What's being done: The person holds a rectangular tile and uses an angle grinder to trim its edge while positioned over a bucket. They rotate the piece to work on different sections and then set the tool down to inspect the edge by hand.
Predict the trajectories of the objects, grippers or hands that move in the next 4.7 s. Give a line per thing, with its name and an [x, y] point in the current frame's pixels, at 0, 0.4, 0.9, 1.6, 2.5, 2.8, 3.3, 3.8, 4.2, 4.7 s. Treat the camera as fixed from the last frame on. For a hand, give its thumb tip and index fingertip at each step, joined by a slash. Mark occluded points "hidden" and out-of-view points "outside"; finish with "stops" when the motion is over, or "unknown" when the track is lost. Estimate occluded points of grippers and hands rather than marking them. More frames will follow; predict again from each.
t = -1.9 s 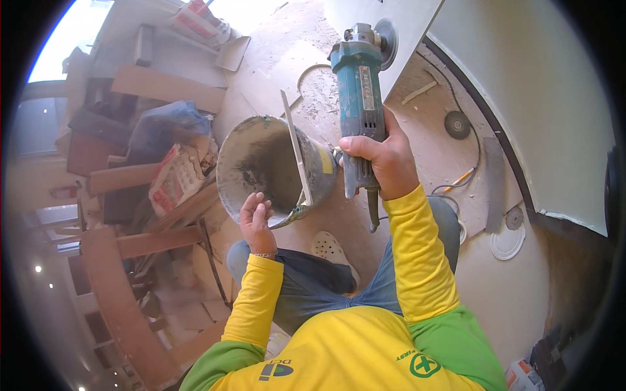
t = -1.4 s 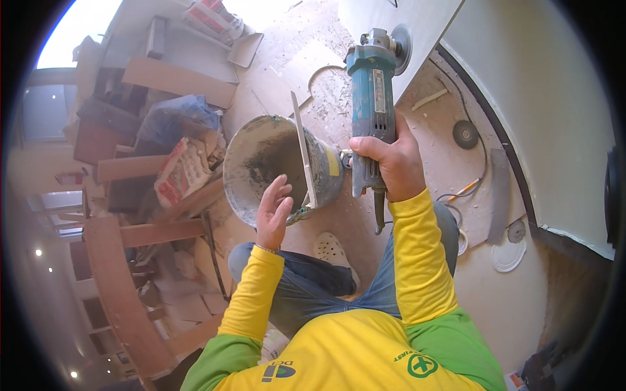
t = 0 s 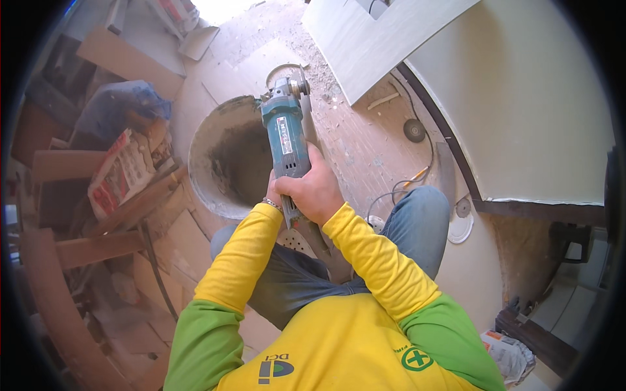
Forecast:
teal angle grinder: [288, 142] [288, 141] [288, 146] [290, 153] [266, 140] [271, 127] [275, 123] [276, 130] [279, 140] [331, 112]
small notched rectangular tile: [310, 132] [310, 132] [310, 135] [311, 137] [291, 132] [294, 119] [298, 115] [300, 121] [304, 124] [300, 128]
left hand: [295, 161]/[305, 155] [294, 154]/[303, 147] [296, 152]/[303, 146] [296, 151]/[305, 146] [298, 172]/[297, 158] [307, 184]/[299, 162] [306, 174]/[300, 154] [291, 160]/[304, 155] [294, 162]/[306, 156] [317, 183]/[290, 139]
right hand: [282, 177]/[299, 146] [281, 177]/[303, 142] [280, 183]/[297, 152] [283, 191]/[298, 160] [265, 179]/[285, 146] [266, 161]/[287, 133] [269, 157]/[289, 131] [271, 166]/[292, 137] [277, 176]/[296, 145] [329, 156]/[332, 117]

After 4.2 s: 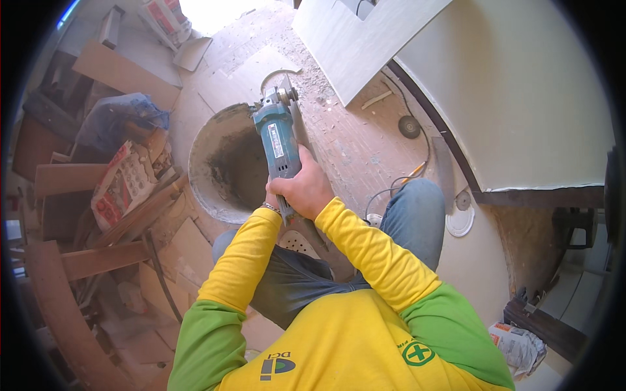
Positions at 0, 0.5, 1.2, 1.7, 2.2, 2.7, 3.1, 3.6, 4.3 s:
teal angle grinder: [278, 146] [327, 123] [380, 115] [392, 112] [411, 110] [387, 137] [340, 171] [328, 177] [322, 180]
small notched rectangular tile: [300, 130] [297, 136] [320, 133] [320, 133] [303, 131] [282, 147] [272, 164] [284, 158] [282, 160]
left hand: [290, 164]/[301, 158] [312, 185]/[287, 143] [310, 231]/[297, 214] [338, 225]/[324, 206] [298, 156]/[285, 146] [251, 169]/[244, 164] [241, 164]/[239, 160] [248, 154]/[248, 153] [249, 153]/[249, 152]
right hand: [276, 180]/[293, 150] [324, 164]/[328, 127] [376, 138]/[370, 122] [388, 135]/[380, 119] [411, 143]/[393, 119] [398, 180]/[369, 160] [362, 205]/[336, 197] [341, 193]/[327, 195] [333, 194]/[323, 197]

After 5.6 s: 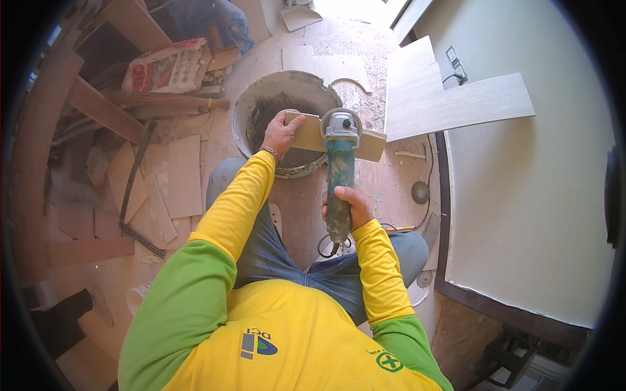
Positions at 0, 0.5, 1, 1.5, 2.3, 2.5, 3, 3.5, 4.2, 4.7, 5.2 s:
teal angle grinder: [340, 171] [341, 170] [341, 170] [341, 170] [343, 170] [342, 170] [340, 171] [423, 167] [429, 172] [422, 157] [431, 159]
small notched rectangular tile: [323, 135] [325, 135] [324, 135] [323, 135] [323, 135] [326, 136] [321, 135] [332, 147] [332, 143] [344, 138] [356, 152]
left hand: [303, 114]/[299, 112] [302, 114]/[298, 111] [303, 114]/[299, 110] [303, 114]/[299, 111] [302, 114]/[297, 110] [302, 115]/[299, 110] [302, 116]/[298, 112] [297, 141]/[296, 131] [296, 134]/[295, 125] [306, 133]/[302, 124] [332, 145]/[332, 134]

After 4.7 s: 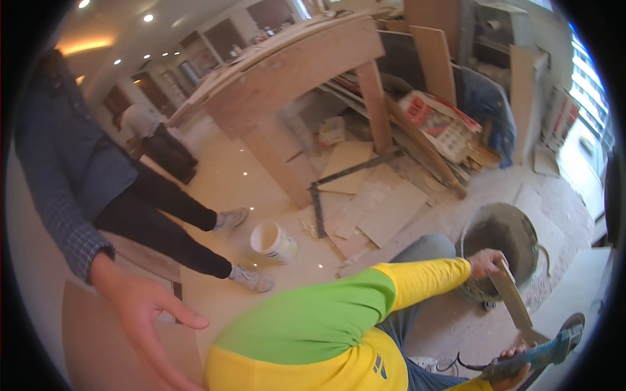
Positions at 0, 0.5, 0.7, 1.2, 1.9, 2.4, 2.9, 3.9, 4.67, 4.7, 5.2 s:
teal angle grinder: [538, 356] [552, 351] [559, 348] [556, 346] [543, 342] [526, 345] [530, 349] [507, 349] [505, 355] [523, 364] [500, 349]
small notched rectangular tile: [515, 301] [512, 318] [525, 322] [458, 342] [461, 340] [458, 337] stops
left hand: [504, 275]/[507, 267] [510, 299]/[517, 291] [514, 298]/[520, 288] [459, 323]/[457, 319] [477, 329]/[478, 321] [482, 353]/[497, 333] [478, 328]/[496, 306] [406, 237]/[411, 220] [396, 241]/[400, 223] [403, 243]/[407, 226] [394, 263]/[402, 252]
right hand: [523, 373]/[529, 346] [526, 372]/[529, 346] [524, 379]/[534, 348] [523, 380]/[533, 356] [532, 335]/[522, 333] [527, 327]/[518, 323] [531, 326]/[534, 323] [484, 365]/[497, 367] [479, 364]/[493, 367] [488, 368]/[503, 372] [489, 366]/[496, 367]

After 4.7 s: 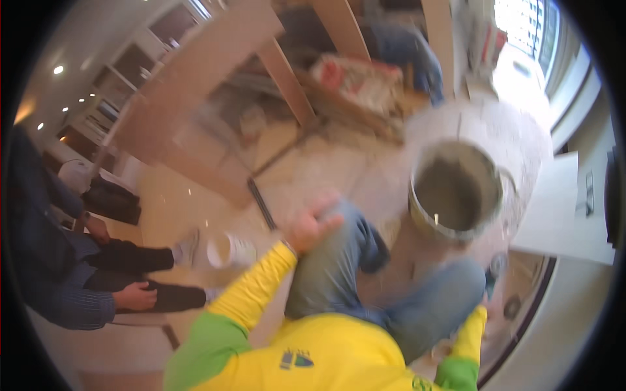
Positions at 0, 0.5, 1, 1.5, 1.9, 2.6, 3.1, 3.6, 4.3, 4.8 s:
teal angle grinder: [493, 275] [464, 270] stops
left hand: [329, 219]/[326, 200] [325, 238]/[329, 224] [308, 191]/[321, 187] [313, 258]/[310, 255] [317, 175]/[316, 174] [431, 185]/[429, 170] [424, 176]/[422, 160] [442, 173]/[437, 160] [436, 168]/[431, 156] [452, 184]/[447, 171]
right hand: [460, 289]/[476, 287] [461, 288]/[468, 286] [536, 280]/[536, 254] [495, 201]/[495, 191] [467, 203]/[472, 192] [445, 201]/[449, 192] [463, 208]/[471, 196] [480, 201]/[489, 190] [457, 195]/[466, 182] [482, 205]/[494, 195]

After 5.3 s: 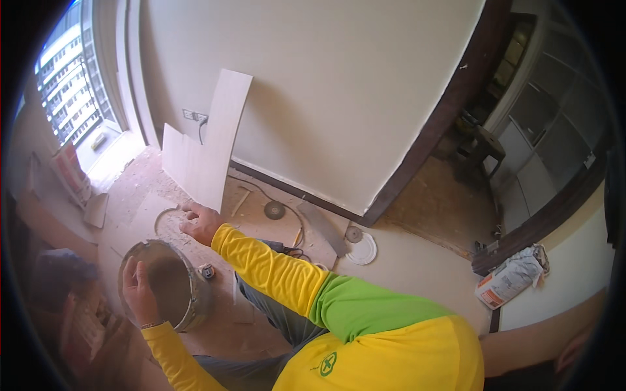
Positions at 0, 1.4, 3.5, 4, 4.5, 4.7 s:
right hand: [184, 225]/[187, 207] [264, 253]/[265, 235] [253, 253]/[253, 241] [251, 257]/[252, 244] [272, 251]/[269, 228] [302, 236]/[298, 234]

